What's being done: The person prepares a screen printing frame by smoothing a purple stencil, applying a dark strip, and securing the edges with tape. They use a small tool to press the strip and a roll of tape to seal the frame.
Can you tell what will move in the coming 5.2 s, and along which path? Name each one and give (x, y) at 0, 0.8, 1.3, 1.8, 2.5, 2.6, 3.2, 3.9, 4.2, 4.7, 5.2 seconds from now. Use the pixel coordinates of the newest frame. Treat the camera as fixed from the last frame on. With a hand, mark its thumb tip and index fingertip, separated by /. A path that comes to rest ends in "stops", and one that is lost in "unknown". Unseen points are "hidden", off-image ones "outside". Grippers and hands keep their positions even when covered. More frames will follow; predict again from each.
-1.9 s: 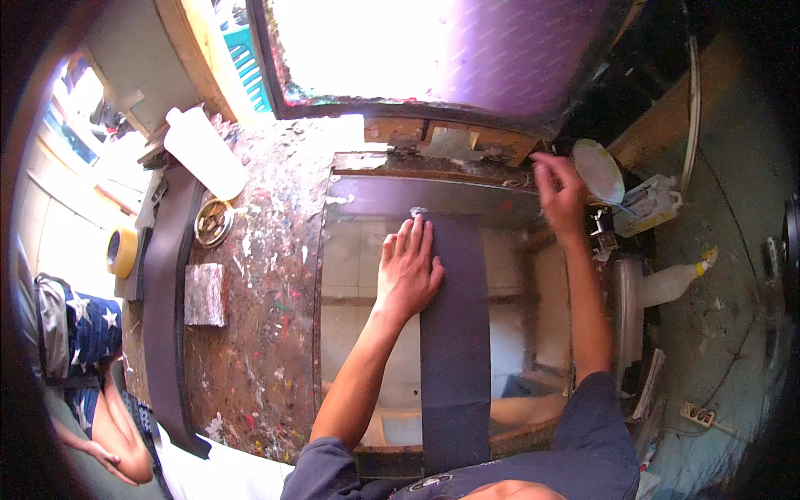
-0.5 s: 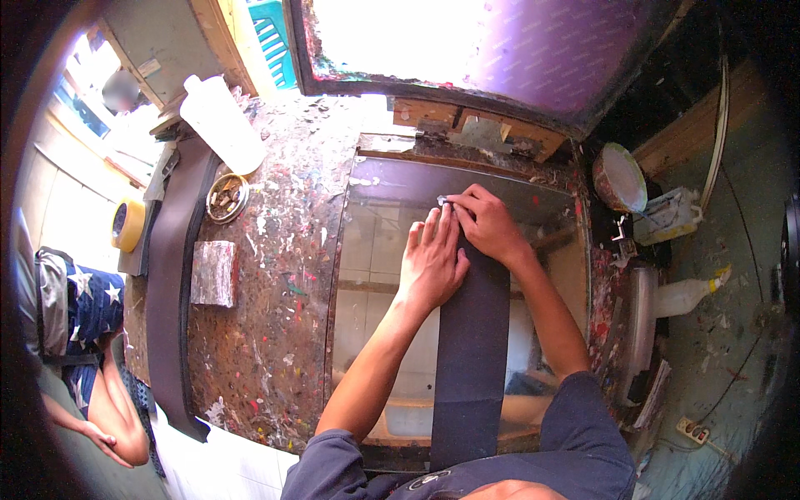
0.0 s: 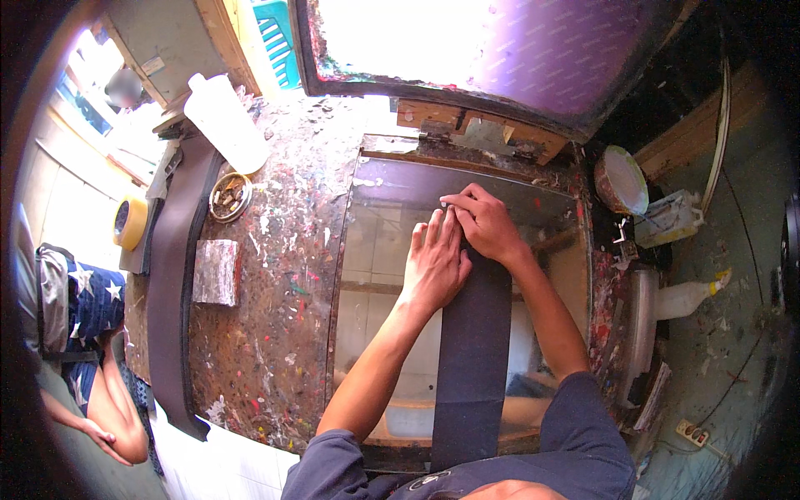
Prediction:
right hand: (460, 206)/(447, 199) (465, 205)/(453, 199) (480, 203)/(472, 191) (634, 190)/(629, 182) (617, 187)/(614, 182) (623, 185)/(620, 176) (501, 224)/(510, 198) (501, 223)/(506, 207) (502, 222)/(505, 206) (502, 223)/(509, 206) (501, 224)/(511, 217)

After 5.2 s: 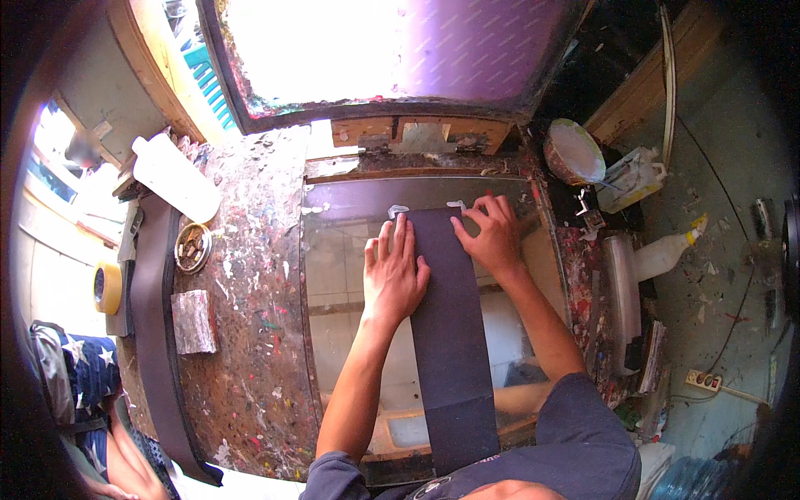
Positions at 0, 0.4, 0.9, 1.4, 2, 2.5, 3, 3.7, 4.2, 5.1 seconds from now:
right hand: (456, 222)/(465, 213) (457, 223)/(468, 214) (456, 222)/(455, 204) (457, 221)/(464, 207) (457, 220)/(457, 198) (415, 227)/(400, 211) (424, 219)/(409, 203) (522, 178)/(534, 155) (542, 175)/(566, 153) (546, 169)/(569, 153)

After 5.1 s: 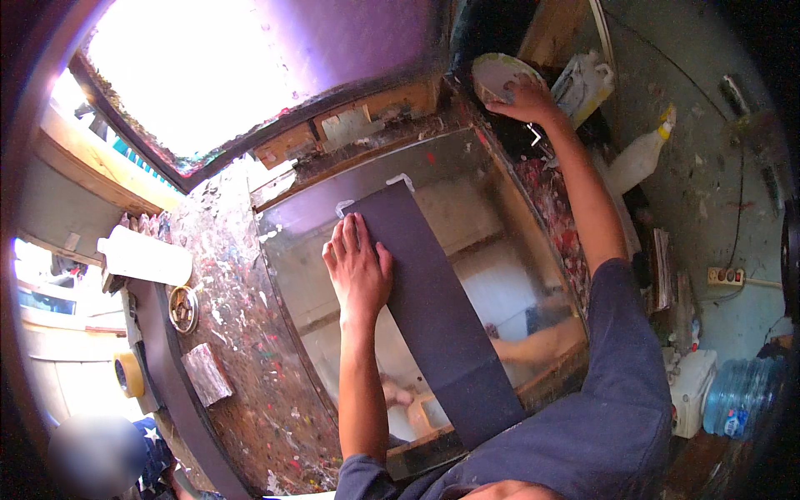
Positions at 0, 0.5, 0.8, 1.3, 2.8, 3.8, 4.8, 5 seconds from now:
right hand: (488, 110)/(508, 86) (508, 302)/(519, 274) (503, 366)/(504, 348) (500, 369)/(499, 348) (445, 407)/(436, 384) stops

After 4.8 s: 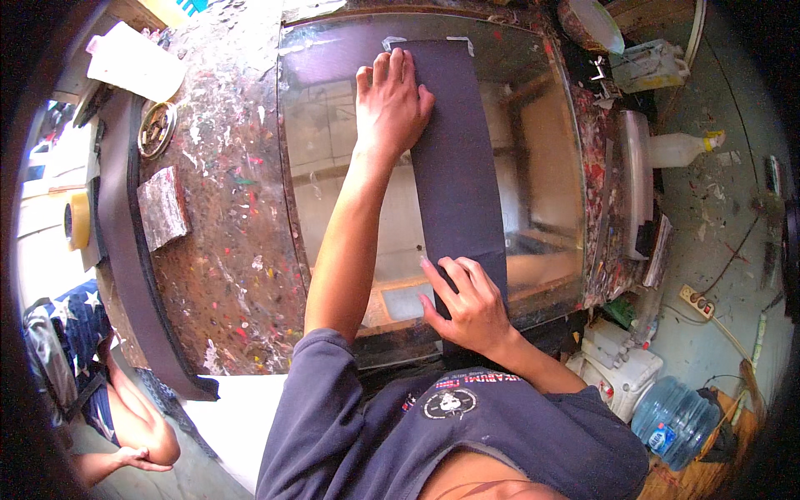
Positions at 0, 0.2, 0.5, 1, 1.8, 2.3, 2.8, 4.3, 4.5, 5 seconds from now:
left hand: (423, 87)/(406, 52) (423, 87)/(405, 52) (422, 87)/(405, 52) (420, 87)/(403, 52) (393, 74)/(383, 39) (397, 73)/(385, 40) (396, 74)/(380, 41) (335, 128)/(304, 100) (309, 170)/(277, 147) (314, 168)/(284, 145)
right hand: (427, 300)/(427, 263) (425, 298)/(426, 260) (425, 296)/(426, 261) (430, 297)/(431, 266) (491, 265)/(508, 237) (487, 263)/(502, 236) (492, 263)/(504, 239) (600, 261)/(614, 256) (604, 261)/(615, 264) (605, 261)/(609, 264)

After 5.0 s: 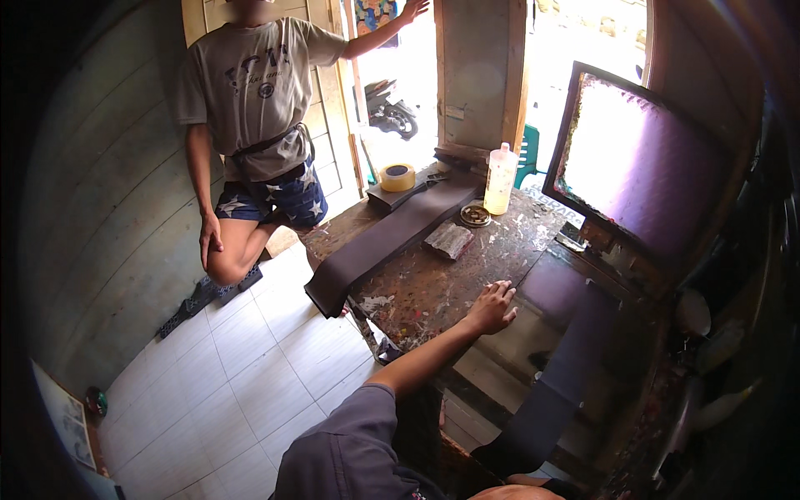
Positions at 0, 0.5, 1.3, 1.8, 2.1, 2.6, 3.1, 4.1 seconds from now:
left hand: (516, 310)/(512, 289) (516, 311)/(512, 289) (515, 309)/(513, 289) (460, 251)/(504, 243) (461, 258)/(501, 253) (457, 243)/(449, 231) (462, 264)/(453, 236) (459, 260)/(451, 236)
right hand: (627, 492)/outside (628, 488)/(627, 498) (625, 477)/(630, 483) (666, 451)/(666, 432) (660, 447)/(655, 431) (639, 432)/(632, 433) (684, 206)/(696, 191) (706, 152)/(716, 135)

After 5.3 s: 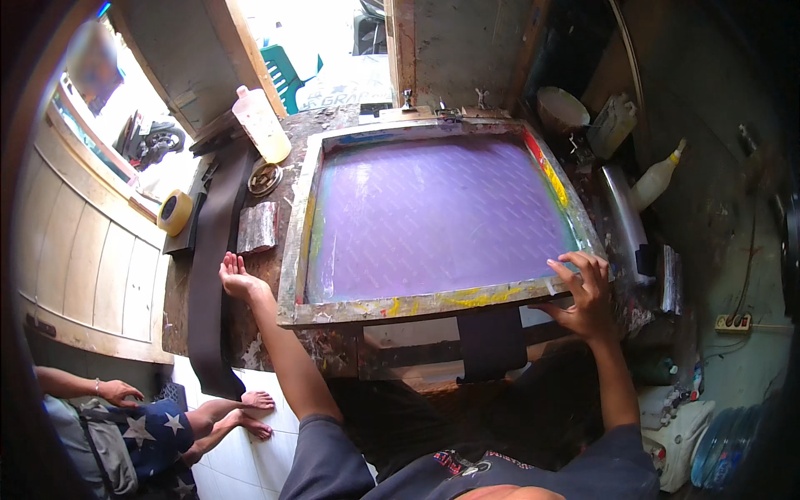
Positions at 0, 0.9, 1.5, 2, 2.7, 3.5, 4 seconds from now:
screen printing frame with purple mesh: (438, 219) (436, 236) stops
left hand: (219, 265)/(224, 254) (210, 268)/(215, 260) (215, 260)/(218, 254) (219, 257)/(222, 250) (213, 254)/(216, 248) (220, 252)/(225, 246) (229, 246)/(231, 242)
right hand: (536, 307)/(552, 262) (519, 321)/(534, 269) (515, 301)/(509, 255) (491, 267)/(475, 251) (533, 269)/(537, 269) (666, 262)/(666, 265) unknown

